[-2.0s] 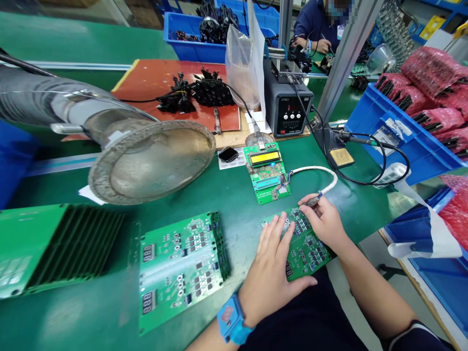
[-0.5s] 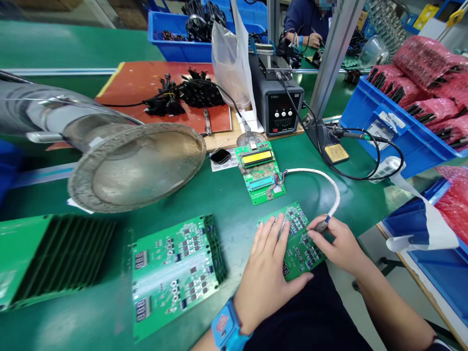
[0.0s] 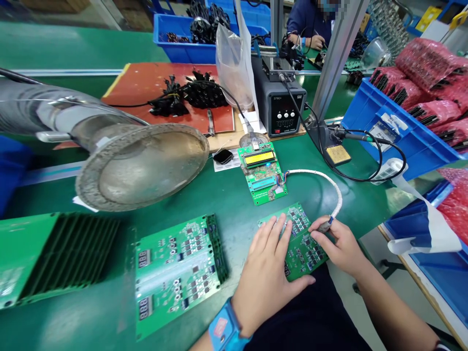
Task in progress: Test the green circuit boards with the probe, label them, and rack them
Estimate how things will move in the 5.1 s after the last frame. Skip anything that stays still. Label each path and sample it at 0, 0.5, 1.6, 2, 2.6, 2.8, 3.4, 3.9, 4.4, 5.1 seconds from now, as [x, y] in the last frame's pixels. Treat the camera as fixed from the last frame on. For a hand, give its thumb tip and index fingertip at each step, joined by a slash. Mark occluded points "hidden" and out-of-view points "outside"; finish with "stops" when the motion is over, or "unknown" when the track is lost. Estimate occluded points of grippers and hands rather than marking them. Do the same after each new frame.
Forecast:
test probe with white cable: [325, 227] [325, 227] [325, 227] [326, 227] [309, 200] [307, 199] stops
green circuit board: [293, 245] [293, 245] [293, 246] [293, 245] [183, 268] [184, 268] [177, 274] stops
left hand: [307, 278]/[295, 223] [309, 283]/[296, 220] [307, 281]/[295, 221] [308, 280]/[296, 220] [186, 297]/[189, 236] [212, 291]/[201, 233] [300, 275]/[293, 228] [300, 275]/[293, 232] [299, 272]/[296, 239] [300, 272]/[308, 264]
right hand: [315, 233]/[312, 233] [314, 233]/[311, 232] [314, 233]/[312, 232] [315, 234]/[313, 232] [298, 205]/[296, 200] [297, 204]/[295, 200] [293, 206]/[293, 205] stops

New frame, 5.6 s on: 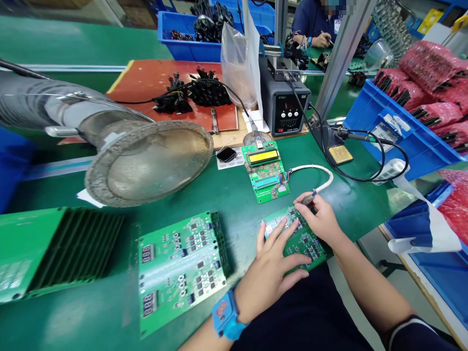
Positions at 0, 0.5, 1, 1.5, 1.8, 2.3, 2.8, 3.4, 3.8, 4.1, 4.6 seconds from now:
test probe with white cable: [308, 200] [326, 224] [323, 228] [325, 227] [325, 226] [325, 227] [325, 227] [324, 227] [329, 224] [322, 203] [323, 201]
green circuit board: [294, 246] [293, 243] [294, 244] [294, 242] [294, 242] [294, 243] [295, 243] [295, 244] [293, 244] [216, 251] [181, 268]
left hand: [302, 269]/[310, 261] [302, 269]/[309, 262] [301, 269]/[308, 262] [301, 269]/[306, 244] [304, 274]/[294, 224] [302, 269]/[308, 254] [302, 269]/[307, 265] [304, 277]/[298, 230] [303, 278]/[296, 215] [232, 280]/[220, 216] [299, 287]/[284, 213]
right hand: [297, 205]/[296, 203] [315, 231]/[313, 227] [313, 234]/[310, 232] [314, 234]/[311, 231] [313, 234]/[311, 232] [313, 233]/[311, 231] [313, 233]/[310, 231] [313, 234]/[310, 231] [315, 231]/[314, 226] [310, 209]/[310, 203] [312, 202]/[313, 197]

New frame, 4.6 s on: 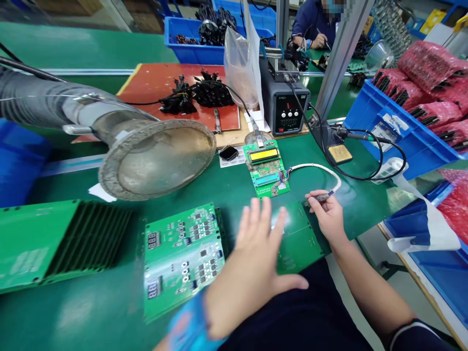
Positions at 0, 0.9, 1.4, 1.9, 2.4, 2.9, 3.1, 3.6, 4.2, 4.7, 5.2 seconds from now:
test probe with white cable: [321, 198] [324, 199] [318, 200] [317, 193] [310, 199] [310, 201] [310, 200] [311, 200] [311, 201] [311, 201] [316, 204]
left hand: [296, 280]/[282, 208] [300, 267]/[276, 210] [286, 239]/[279, 212] [284, 242]/[291, 222] [306, 261]/[309, 242] [306, 262]/[309, 241] [307, 264]/[312, 249] [307, 264]/[310, 260] [306, 264]/[303, 250] stops
right hand: [310, 199]/[311, 195] [312, 200]/[313, 197] [306, 203]/[307, 198] [305, 197]/[306, 192] [301, 203]/[299, 198] [301, 204]/[299, 202] [302, 205]/[300, 202] [302, 205]/[300, 202] [302, 205]/[299, 202] [301, 205]/[300, 202] [307, 209]/[305, 202]

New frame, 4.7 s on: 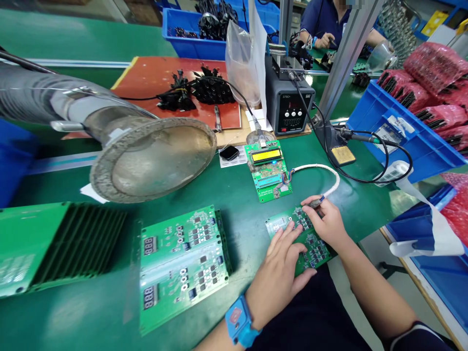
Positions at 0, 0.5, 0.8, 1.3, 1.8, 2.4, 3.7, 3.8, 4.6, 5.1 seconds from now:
test probe with white cable: [315, 204] [321, 207] [332, 226] [331, 229] [330, 229] [330, 231] [330, 232] [330, 232] [330, 230] [320, 201]
green circuit board: [298, 245] [298, 245] [298, 243] [298, 243] [297, 243] [298, 243] [298, 245] [298, 245] [299, 245] [205, 256]
left hand: [310, 269]/[307, 255] [309, 268]/[309, 254] [309, 267]/[309, 254] [309, 268]/[309, 255] [308, 268]/[308, 256] [308, 268]/[309, 246] [310, 277]/[299, 221] [310, 277]/[299, 220] [310, 277]/[303, 221] [216, 287]/[213, 236]
right hand: [306, 208]/[304, 205] [311, 213]/[309, 205] [321, 231]/[318, 228] [320, 234]/[318, 231] [319, 234]/[317, 231] [321, 235]/[317, 232] [320, 235]/[316, 233] [320, 235]/[316, 233] [320, 234]/[317, 232] [309, 202]/[308, 199]

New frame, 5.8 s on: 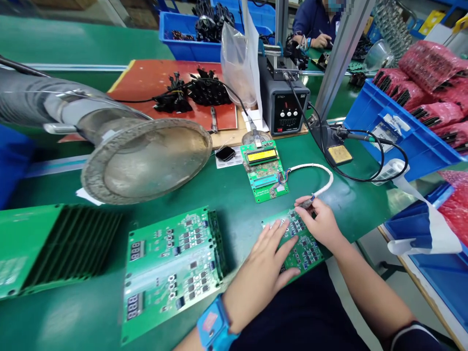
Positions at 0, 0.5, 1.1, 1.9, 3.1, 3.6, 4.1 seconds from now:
test probe with white cable: [306, 204] [307, 204] [308, 202] [309, 201] [327, 220] [325, 229] [325, 233]
left hand: [295, 270]/[301, 241] [294, 272]/[298, 231] [295, 273]/[293, 226] [299, 269]/[310, 264] [295, 272]/[293, 236] stops
right hand: [298, 209]/[296, 204] [298, 207]/[296, 207] [297, 208]/[297, 206] [298, 208]/[297, 206] [314, 222]/[313, 220] [314, 234]/[312, 233] [313, 237]/[311, 237]

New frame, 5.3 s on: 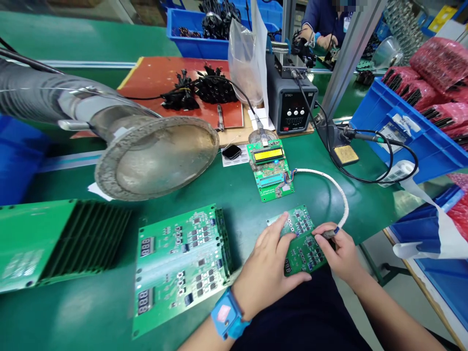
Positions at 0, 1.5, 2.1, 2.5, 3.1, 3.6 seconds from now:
test probe with white cable: [330, 234] [340, 228] [339, 221] [350, 222] [323, 204] [319, 204]
green circuit board: [298, 247] [297, 244] [195, 261] [184, 263] stops
green circuit board: hidden hidden [298, 243] [312, 239] [300, 246] [300, 245]
left hand: [304, 275]/[297, 238] [302, 278]/[302, 225] [234, 289]/[223, 234] [312, 290]/[296, 240] [298, 283]/[289, 241] [301, 271]/[308, 250]
right hand: [319, 237]/[316, 236] [327, 230]/[323, 227] [328, 221]/[327, 220] [341, 220]/[337, 218] [313, 207]/[312, 202] [309, 208]/[307, 202]

